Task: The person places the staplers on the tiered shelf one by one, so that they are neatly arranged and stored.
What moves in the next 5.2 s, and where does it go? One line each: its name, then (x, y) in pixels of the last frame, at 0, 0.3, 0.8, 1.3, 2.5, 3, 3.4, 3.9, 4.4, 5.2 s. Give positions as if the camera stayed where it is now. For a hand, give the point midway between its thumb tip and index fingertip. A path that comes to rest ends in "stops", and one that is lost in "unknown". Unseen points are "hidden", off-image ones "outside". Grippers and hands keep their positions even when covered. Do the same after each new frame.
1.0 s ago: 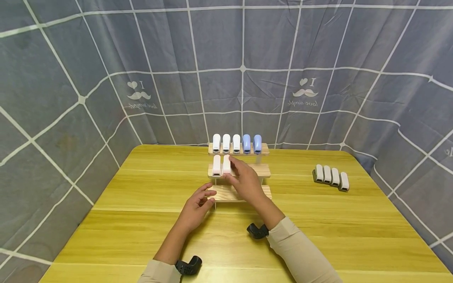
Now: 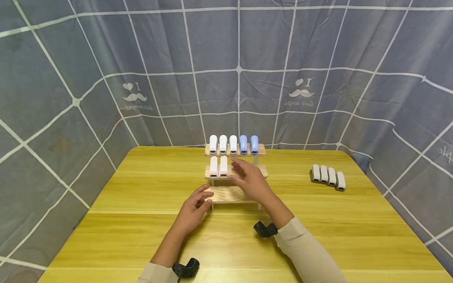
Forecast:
right hand: (227, 167) (243, 167) (284, 168) (321, 170) (335, 177) (336, 178) (335, 180) (336, 181) (337, 182) (340, 181)

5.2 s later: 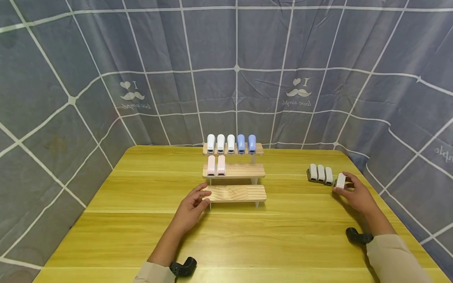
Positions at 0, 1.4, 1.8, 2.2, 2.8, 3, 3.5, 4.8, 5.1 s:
pale green-white mini stapler: (340, 182) (299, 165) (282, 166) (264, 169) (247, 168) (241, 167) (232, 165) stops
right hand: (337, 180) (296, 163) (278, 165) (259, 169) (241, 168) (235, 167) (227, 165) stops

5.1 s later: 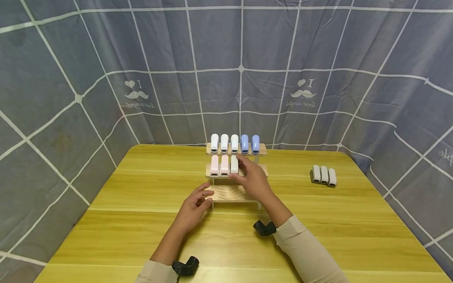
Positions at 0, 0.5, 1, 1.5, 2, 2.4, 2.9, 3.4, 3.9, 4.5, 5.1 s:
right hand: (230, 165) (229, 166) (230, 165) (243, 169) (281, 169) (314, 174) (331, 178) stops

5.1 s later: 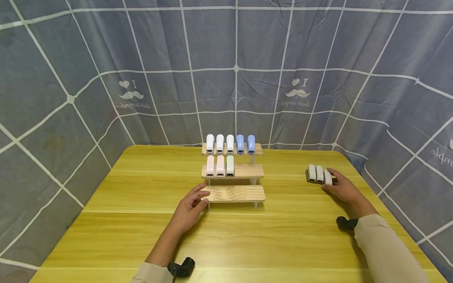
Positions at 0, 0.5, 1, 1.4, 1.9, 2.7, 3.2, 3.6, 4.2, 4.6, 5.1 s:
pale green-white mini stapler: (328, 178) (328, 179) (328, 180) (329, 180) (330, 176) (318, 168) (305, 164) (294, 163) (271, 162) (257, 168) (247, 168)
right hand: (323, 177) (323, 178) (324, 179) (325, 179) (327, 175) (315, 167) (302, 163) (291, 162) (267, 163) (253, 168) (242, 168)

